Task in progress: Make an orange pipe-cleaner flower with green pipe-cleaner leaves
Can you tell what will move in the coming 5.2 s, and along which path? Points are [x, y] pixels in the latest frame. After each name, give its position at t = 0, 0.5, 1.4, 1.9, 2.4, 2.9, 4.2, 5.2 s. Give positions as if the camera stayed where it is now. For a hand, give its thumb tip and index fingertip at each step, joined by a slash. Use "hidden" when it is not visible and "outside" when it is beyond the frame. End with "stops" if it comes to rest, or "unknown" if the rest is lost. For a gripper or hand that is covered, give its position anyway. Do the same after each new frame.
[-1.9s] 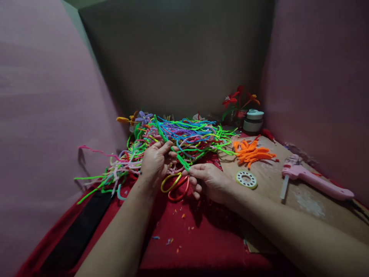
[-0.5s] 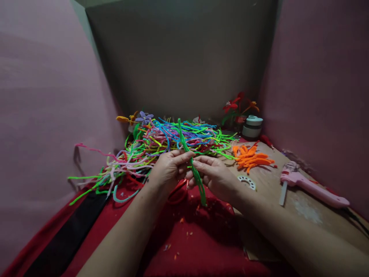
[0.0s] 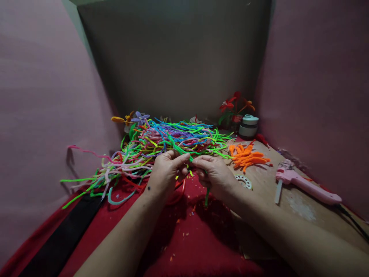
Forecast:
left hand: [192, 155]/[185, 160] [194, 161]/[198, 160] [192, 161]/[191, 160] [188, 157]/[189, 158] [184, 154]/[183, 155] [188, 158]/[185, 160] [195, 163]/[193, 158] [192, 165]/[195, 162]
right hand: [193, 160]/[196, 165] [195, 161]/[197, 163] [189, 172]/[190, 171] [187, 173]/[185, 170] [183, 182]/[181, 174] [186, 177]/[193, 184] [196, 163]/[198, 167] [197, 167]/[200, 167]

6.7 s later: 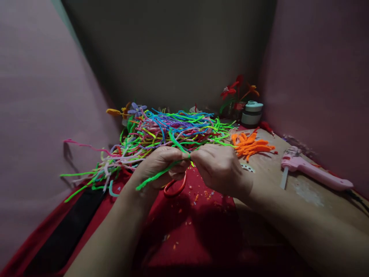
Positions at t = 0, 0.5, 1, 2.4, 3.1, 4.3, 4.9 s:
green pipe-cleaner leaf strands: [189, 155] [192, 150] [192, 154] [194, 168] [199, 167] [195, 165] [198, 167]
left hand: [187, 157]/[179, 164] [190, 151]/[188, 150] [193, 153]/[188, 159] [190, 160]/[184, 166] [189, 151]/[187, 154] [191, 145]/[187, 150] [192, 146]/[189, 149]
right hand: [197, 160]/[195, 166] [195, 153]/[202, 157] [196, 157]/[194, 163] [190, 155]/[191, 159] [190, 159]/[190, 168] [187, 162]/[188, 166] [191, 161]/[189, 165]

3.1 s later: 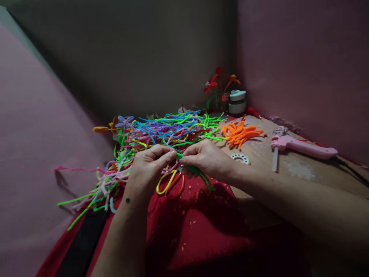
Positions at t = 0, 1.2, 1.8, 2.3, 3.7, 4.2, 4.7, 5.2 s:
green pipe-cleaner leaf strands: [190, 167] [188, 166] [191, 167] [187, 167] [185, 168] [181, 164] [181, 161] [177, 160]
right hand: [180, 161]/[182, 170] [180, 164]/[180, 168] [184, 163]/[182, 167] [180, 169]/[182, 172] [178, 170]/[180, 173] [179, 169]/[181, 173] [181, 171]/[181, 174] [181, 166]/[184, 166]

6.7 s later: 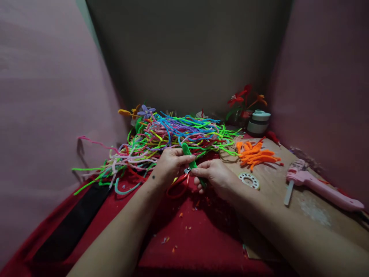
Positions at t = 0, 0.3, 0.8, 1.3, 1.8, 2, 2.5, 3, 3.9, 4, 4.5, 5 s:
green pipe-cleaner leaf strands: [193, 164] [193, 163] [194, 162] [193, 161] [192, 163] [192, 164] [193, 157] [191, 156] [199, 166] [199, 166] [203, 168] [198, 164]
left hand: [198, 158]/[187, 163] [197, 158]/[188, 164] [201, 160]/[197, 162] [199, 159]/[193, 162] [196, 153]/[188, 157] [193, 152]/[186, 156] [198, 161]/[197, 160] [198, 155]/[188, 162] [200, 170]/[202, 170] [198, 171]/[201, 172] [196, 168]/[197, 175] [196, 165]/[195, 172]
right hand: [190, 171]/[194, 177] [193, 170]/[196, 175] [193, 171]/[197, 176] [192, 170]/[194, 176] [192, 174]/[196, 180] [191, 173]/[196, 179] [194, 170]/[196, 173] [195, 165]/[196, 170] [200, 172]/[204, 176] [200, 173]/[204, 177] [199, 158]/[202, 173] [199, 166]/[202, 173]

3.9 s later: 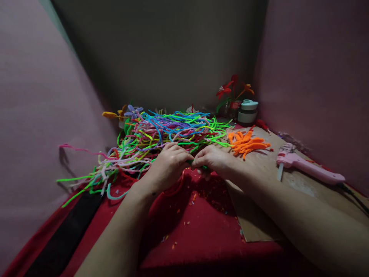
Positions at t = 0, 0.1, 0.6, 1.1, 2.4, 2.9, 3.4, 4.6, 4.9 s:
green pipe-cleaner leaf strands: [192, 161] [192, 161] [195, 162] [191, 159] [190, 151] [192, 153] [191, 148] [191, 152] [190, 154]
left hand: [193, 164]/[196, 164] [192, 165]/[195, 166] [189, 163]/[191, 170] [189, 160]/[189, 167] [184, 155]/[187, 157] [193, 160]/[192, 169] [186, 151]/[188, 153] [186, 156]/[188, 160] [187, 156]/[187, 161]
right hand: [193, 166]/[197, 170] [193, 167]/[197, 171] [191, 153]/[195, 167] [191, 161]/[195, 167] [191, 153]/[196, 156] [194, 153]/[194, 156] [189, 154]/[189, 160] [193, 151]/[189, 149] [192, 158]/[192, 162]

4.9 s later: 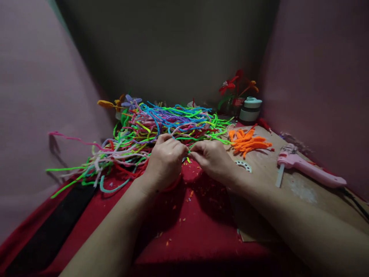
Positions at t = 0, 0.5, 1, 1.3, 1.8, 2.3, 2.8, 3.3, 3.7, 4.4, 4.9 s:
green pipe-cleaner leaf strands: [189, 150] [184, 132] [178, 142] [179, 145] [183, 149] [184, 153] [185, 155] [189, 147] [197, 137] [198, 146] [195, 147]
left hand: [186, 152]/[185, 157] [177, 137]/[176, 138] [188, 145]/[186, 148] [187, 144]/[182, 147] [190, 148]/[186, 152] [187, 147]/[185, 151] [182, 143]/[180, 151] [171, 132]/[174, 138] [199, 151]/[193, 162] [202, 161]/[192, 172] [199, 158]/[194, 168]
right hand: [191, 154]/[191, 158] [194, 141]/[195, 144] [186, 150]/[190, 156] [185, 154]/[191, 160] [188, 158]/[192, 166] [186, 159]/[192, 167] [184, 161]/[190, 169] [188, 154]/[192, 163] [193, 145]/[195, 150] [196, 136]/[199, 141] [197, 135]/[201, 146]

